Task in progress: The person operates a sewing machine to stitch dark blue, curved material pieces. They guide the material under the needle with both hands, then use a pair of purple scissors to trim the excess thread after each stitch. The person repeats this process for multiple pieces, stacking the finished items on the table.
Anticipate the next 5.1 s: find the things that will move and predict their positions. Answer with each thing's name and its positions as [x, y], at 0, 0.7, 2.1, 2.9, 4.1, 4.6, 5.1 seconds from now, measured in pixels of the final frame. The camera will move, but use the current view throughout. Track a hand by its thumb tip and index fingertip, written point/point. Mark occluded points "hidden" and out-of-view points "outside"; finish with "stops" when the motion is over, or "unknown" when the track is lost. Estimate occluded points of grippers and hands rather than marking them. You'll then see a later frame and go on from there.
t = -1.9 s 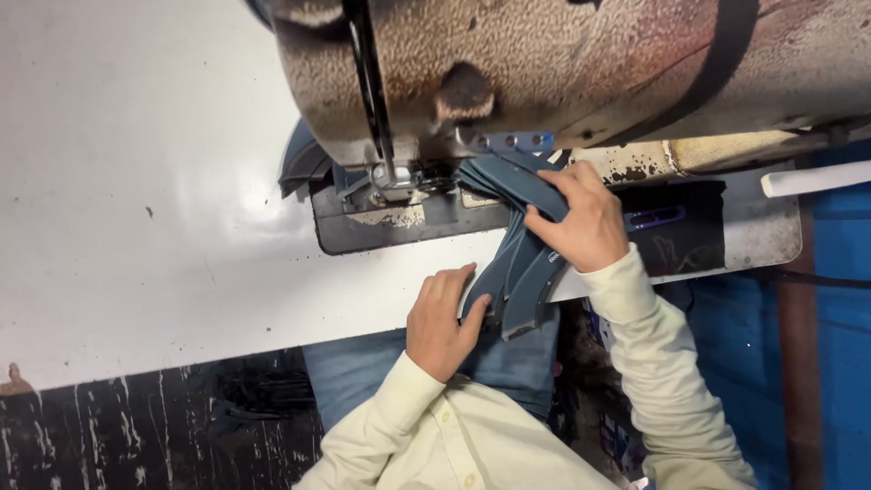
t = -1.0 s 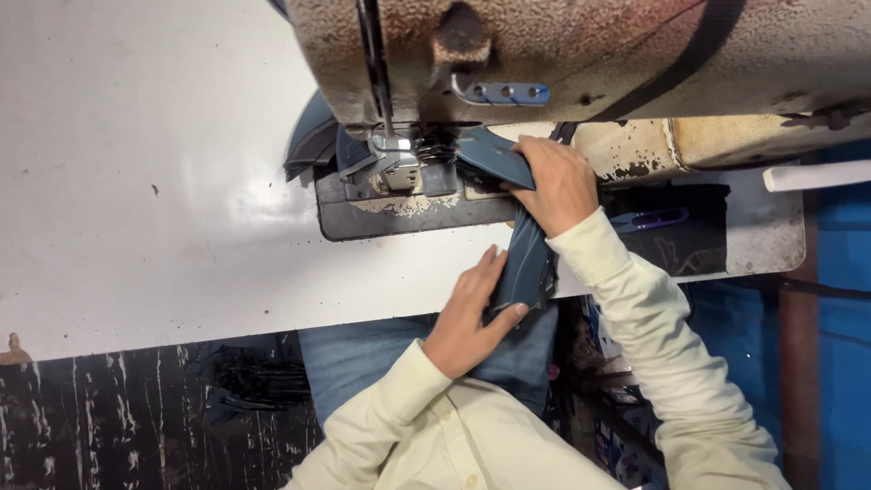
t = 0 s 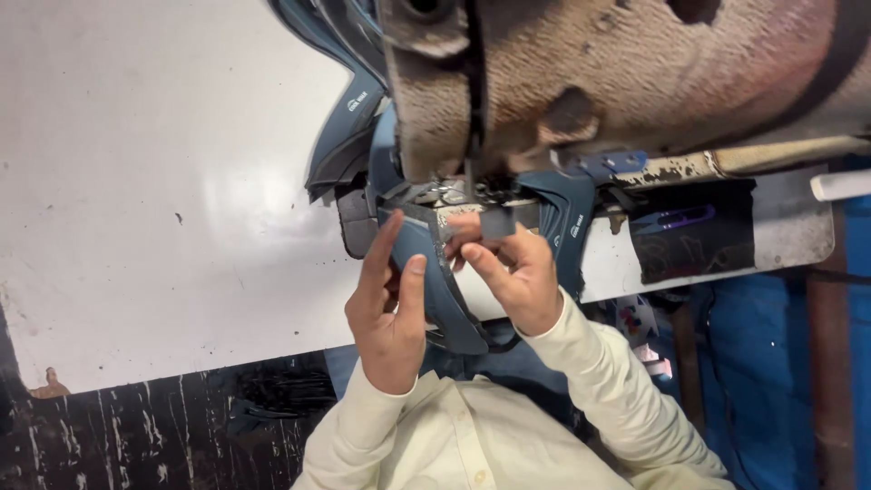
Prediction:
dark blue curved piece: [442, 293] [432, 247] [414, 231] [351, 165] [338, 100] [335, 105] [326, 103]
left hand: [417, 262]/[393, 217] [404, 184]/[389, 146] [408, 254]/[377, 197] [388, 151]/[371, 97] [402, 162]/[393, 123] [402, 155]/[400, 129] [387, 141]/[386, 118]
right hand: [468, 252]/[451, 236] [432, 197]/[436, 187] [434, 198]/[434, 183] [428, 191]/[430, 179] unknown

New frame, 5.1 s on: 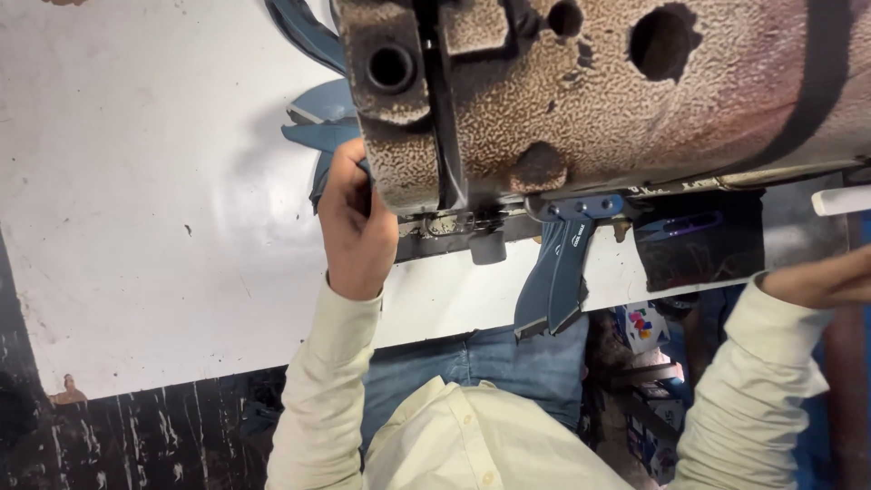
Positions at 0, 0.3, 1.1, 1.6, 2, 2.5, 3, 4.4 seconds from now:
dark blue curved piece: [331, 139] [340, 154] [366, 155] [394, 206] [396, 210] [414, 242] [390, 214] [380, 149]
left hand: [390, 172]/[389, 151] [401, 199]/[395, 170] [403, 185]/[403, 157] [403, 216]/[391, 189] [406, 227]/[381, 188] [422, 279]/[385, 229] [397, 206]/[392, 171] [403, 234]/[381, 190]

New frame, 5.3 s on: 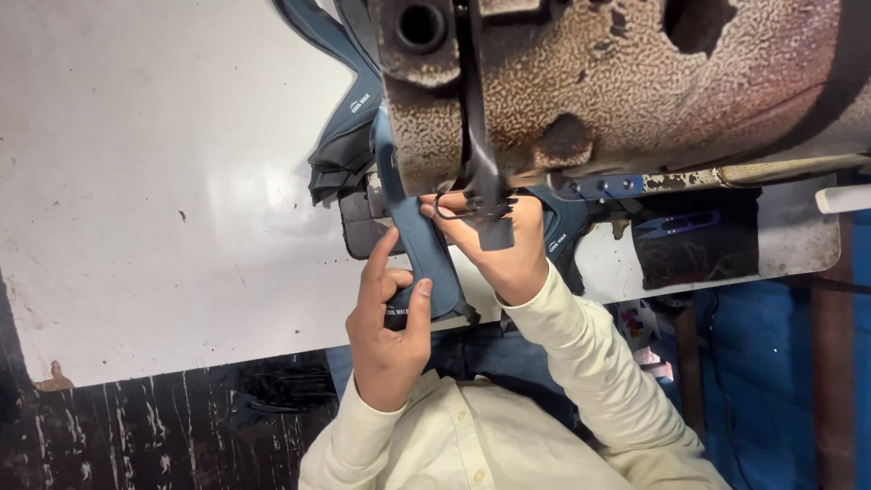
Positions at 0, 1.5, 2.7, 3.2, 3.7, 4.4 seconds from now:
dark blue curved piece: [427, 259] [338, 111] [329, 114] [334, 115] [341, 158] [359, 159]
left hand: [426, 288]/[390, 232] [401, 182]/[386, 128] [396, 182]/[395, 151] [403, 187]/[400, 155] [399, 184]/[405, 160] [394, 182]/[391, 175]
right hand: [437, 217]/[437, 206] [467, 219]/[475, 202] [868, 222]/[852, 195] [832, 227]/[847, 193] [852, 228]/[856, 209] [471, 232]/[466, 216]

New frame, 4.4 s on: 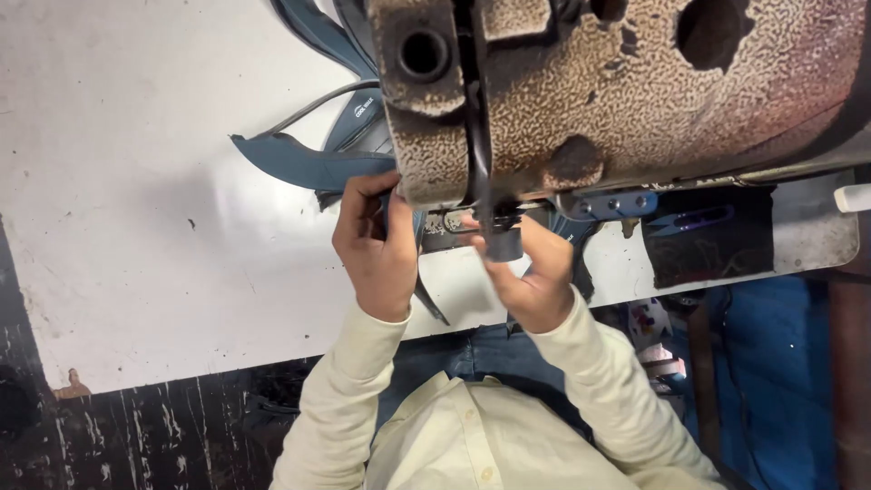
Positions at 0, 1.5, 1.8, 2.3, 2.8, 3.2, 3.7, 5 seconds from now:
dark blue curved piece: [367, 173] [427, 230] [376, 202] [371, 181] [365, 155] stops
dark blue curved piece: hidden hidden hidden [599, 254] [446, 290] [443, 282] [428, 263] [390, 195]
pile of blue and black curved pieces: [361, 116] [361, 116] [337, 108] [305, 98] [301, 114] stops
left hand: [402, 192]/[399, 184] [410, 224]/[388, 174] [388, 191]/[391, 171] [291, 167]/[293, 119] [415, 280]/[389, 235] [406, 238]/[390, 198] [426, 280]/[379, 222] [395, 187]/[381, 114]
right hand: [480, 242]/[476, 225] [454, 223]/[455, 209] [493, 222]/[495, 205] [584, 240]/[611, 206] [466, 285]/[468, 237] [439, 238]/[434, 218] [437, 230]/[445, 218] [449, 217]/[449, 203]

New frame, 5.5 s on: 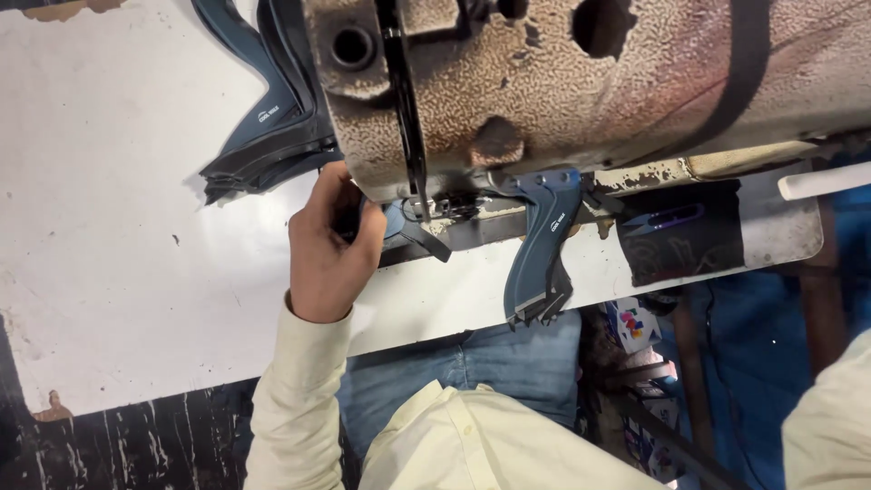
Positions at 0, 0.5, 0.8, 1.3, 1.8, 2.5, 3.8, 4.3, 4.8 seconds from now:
dark blue curved piece: [381, 218] [323, 261] [370, 295] [363, 299] stops
purple thread scissors: [664, 219] [664, 219] [664, 219] [636, 308] [386, 349] [455, 270] [436, 315] [442, 315] [446, 316]
left hand: [376, 204]/[377, 174] [335, 299]/[337, 271] [361, 342]/[352, 313] [459, 361]/[469, 332] [396, 342]/[383, 322] [456, 271]/[446, 244] [431, 337]/[433, 310] [436, 339]/[437, 318] [437, 337]/[440, 318]

